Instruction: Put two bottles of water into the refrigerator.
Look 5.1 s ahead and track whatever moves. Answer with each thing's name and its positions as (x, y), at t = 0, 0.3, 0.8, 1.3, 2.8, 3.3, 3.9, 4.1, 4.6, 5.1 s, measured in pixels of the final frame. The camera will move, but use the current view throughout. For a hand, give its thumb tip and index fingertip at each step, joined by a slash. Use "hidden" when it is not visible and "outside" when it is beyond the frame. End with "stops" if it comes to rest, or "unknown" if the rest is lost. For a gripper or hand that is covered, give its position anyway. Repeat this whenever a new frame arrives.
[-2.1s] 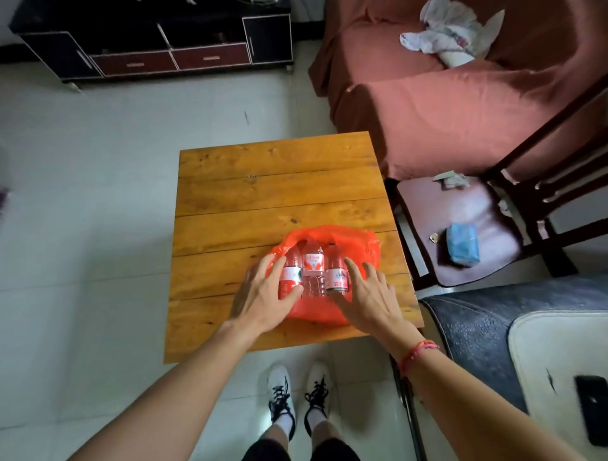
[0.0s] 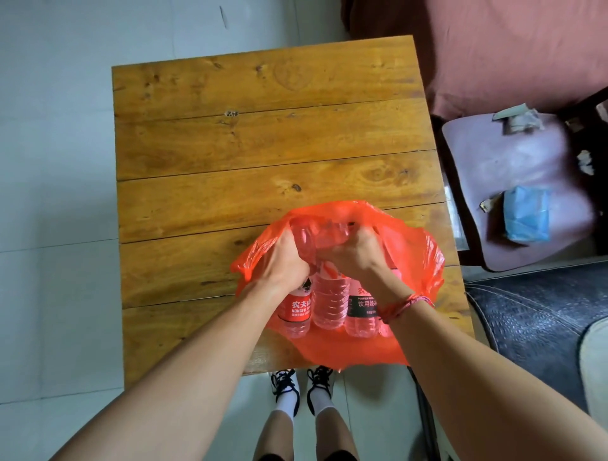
red-capped water bottle with red label: (298, 285) (300, 288) (298, 301) (299, 300) hidden hidden hidden hidden hidden hidden
white-capped water bottle: (331, 279) (335, 282) (336, 293) (352, 302) hidden hidden hidden hidden hidden hidden
red plastic bag: (340, 280) (337, 283) (339, 290) (351, 319) hidden hidden hidden hidden hidden hidden
left hand: (307, 262)/(306, 229) (305, 271)/(301, 233) (315, 300)/(293, 249) (316, 322)/(303, 281) unknown
right hand: (315, 251)/(327, 233) (327, 266)/(334, 250) (329, 303)/(339, 257) (332, 311)/(348, 252) unknown

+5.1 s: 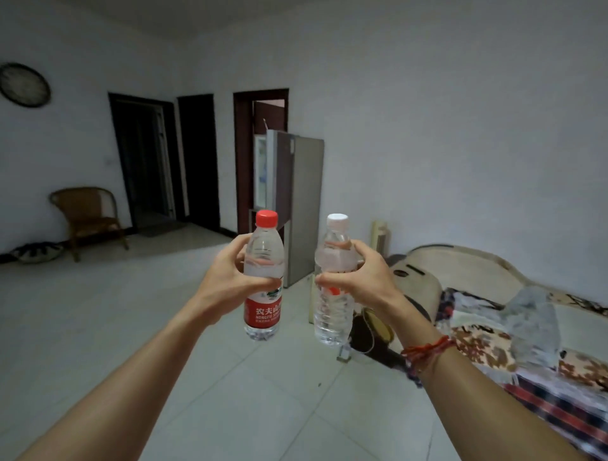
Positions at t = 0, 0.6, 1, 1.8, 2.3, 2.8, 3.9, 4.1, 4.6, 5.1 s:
red-capped water bottle with red label: (264, 278) (176, 282) (154, 280) (179, 225) (180, 208) (178, 191) (199, 178) (198, 176) (205, 175) (222, 172)
white-capped water bottle: (335, 280) (250, 280) (231, 281) (222, 226) (215, 210) (204, 193) (217, 180) (215, 178) (220, 175) (235, 174)
left hand: (277, 287)/(272, 243) (194, 287)/(181, 242) (172, 283)/(158, 242) (189, 226)/(179, 204) (187, 208)/(178, 191) (184, 192)/(178, 178) (202, 179)/(199, 170) (202, 176)/(199, 169) (208, 174)/(206, 168) (224, 172)/(223, 167)
right hand: (316, 281)/(332, 252) (231, 280)/(248, 252) (213, 279)/(228, 253) (211, 225)/(221, 213) (207, 208)/(214, 200) (198, 191)/(204, 184) (213, 179)/(217, 176) (211, 177)/(216, 173) (217, 175)/(220, 171) (232, 174)/(236, 171)

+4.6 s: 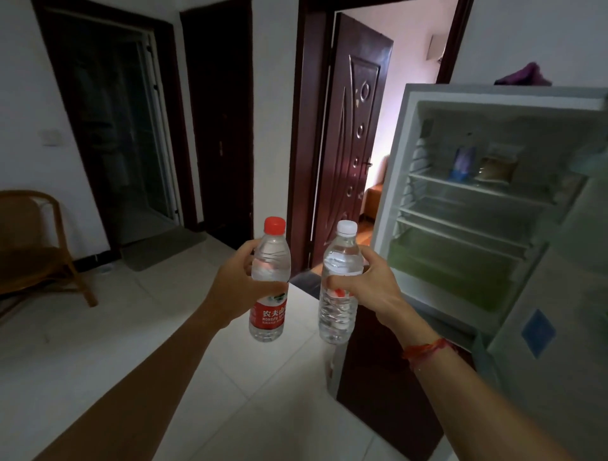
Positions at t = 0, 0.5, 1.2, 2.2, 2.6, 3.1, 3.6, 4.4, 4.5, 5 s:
red-capped water bottle with red label: (270, 281) (307, 217) (403, 208) (471, 253) (488, 266) (505, 296) (531, 342) (555, 396) stops
white-capped water bottle: (341, 283) (351, 227) (437, 233) (492, 289) (508, 302) (528, 335) (555, 382) (587, 453) stops
left hand: (285, 280)/(272, 244) (317, 219)/(311, 197) (407, 219)/(414, 201) (474, 270)/(495, 250) (488, 283)/(513, 266) (502, 312)/(529, 295) (524, 359)/(555, 345) (542, 409)/(576, 401) (542, 411)/(575, 402) (547, 413)/(577, 406)
right hand: (327, 284)/(339, 255) (342, 225)/(351, 211) (428, 232)/(446, 226) (479, 276)/(539, 297) (493, 289)/(554, 311) (510, 329)/(557, 338) (533, 366)/(598, 396) (557, 428)/outside (557, 431)/outside (560, 433)/outside

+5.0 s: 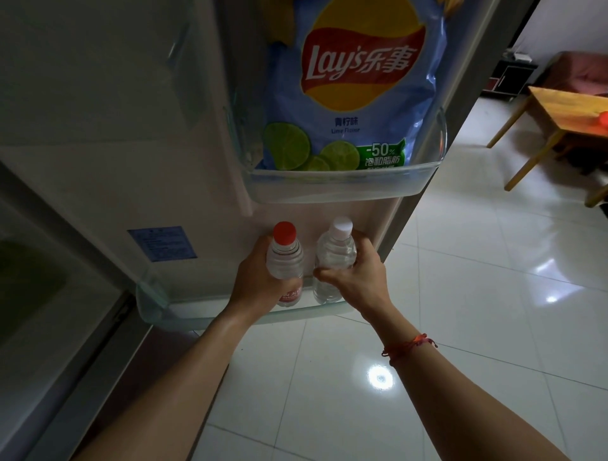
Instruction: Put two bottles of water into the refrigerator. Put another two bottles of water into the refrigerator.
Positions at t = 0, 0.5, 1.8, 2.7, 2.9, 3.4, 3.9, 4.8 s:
red-capped water bottle with red label: (285, 264) (285, 266) (281, 352) (281, 352) (281, 352) (281, 352) (281, 352) hidden
left hand: (300, 278)/(287, 248) (302, 285)/(287, 247) (267, 322)/(221, 247) (391, 373)/(332, 230) outside/(462, 238) unknown
right hand: (314, 273)/(341, 238) (314, 277)/(340, 243) (349, 331)/(387, 243) (513, 358)/(581, 254) outside unknown

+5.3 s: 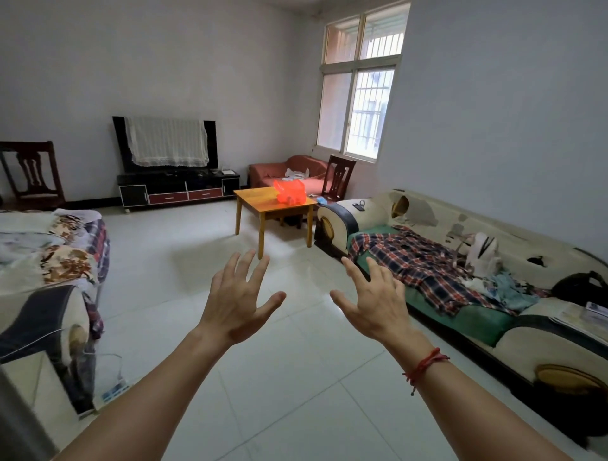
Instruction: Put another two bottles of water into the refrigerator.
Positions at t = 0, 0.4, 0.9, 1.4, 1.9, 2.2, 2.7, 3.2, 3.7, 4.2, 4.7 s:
left hand: (283, 290)/(266, 258) (279, 238)/(268, 221) (297, 202)/(287, 191) (300, 187)/(292, 179) (293, 175)/(287, 170) (294, 172)/(289, 167) (300, 164)/(295, 161) (295, 163)/(290, 162) (290, 162)/(286, 163) (290, 166)/(286, 167) (290, 169)/(286, 172)
right hand: (334, 287)/(346, 253) (318, 241)/(329, 219) (323, 206)/(331, 193) (321, 192)/(326, 183) (309, 180)/(314, 173) (308, 177)/(313, 171) (313, 169)/(316, 164) (307, 169)/(309, 165) (300, 168)/(303, 164) (298, 171)/(301, 168) (298, 175)/(300, 172)

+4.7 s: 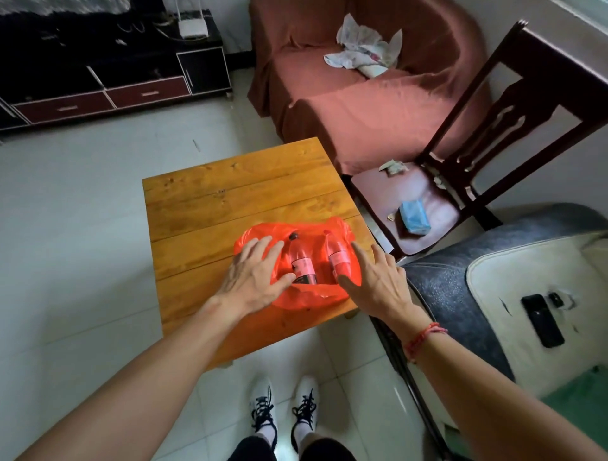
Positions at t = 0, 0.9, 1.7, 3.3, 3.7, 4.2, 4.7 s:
green-capped water bottle: (302, 263) (305, 266) (306, 280) (306, 263) (288, 236) (270, 228) (268, 238)
red-capped water bottle with red and blue label: (338, 257) (335, 252) (341, 273) (326, 270) (315, 276) (301, 282) (307, 241)
red plastic bag: (302, 263) (301, 257) (312, 260) (303, 258) (295, 236) (282, 233) (260, 251)
left hand: (294, 273)/(279, 239) (307, 255)/(301, 243) (314, 254)/(290, 245) (311, 250)/(310, 249) (295, 230)/(283, 209) (274, 230)/(257, 184) (273, 233)/(263, 213)
right hand: (338, 274)/(355, 237) (318, 262)/(322, 240) (325, 254)/(339, 239) (315, 270)/(321, 268) (312, 279)/(315, 267) (304, 292)/(291, 253) (294, 247)/(310, 220)

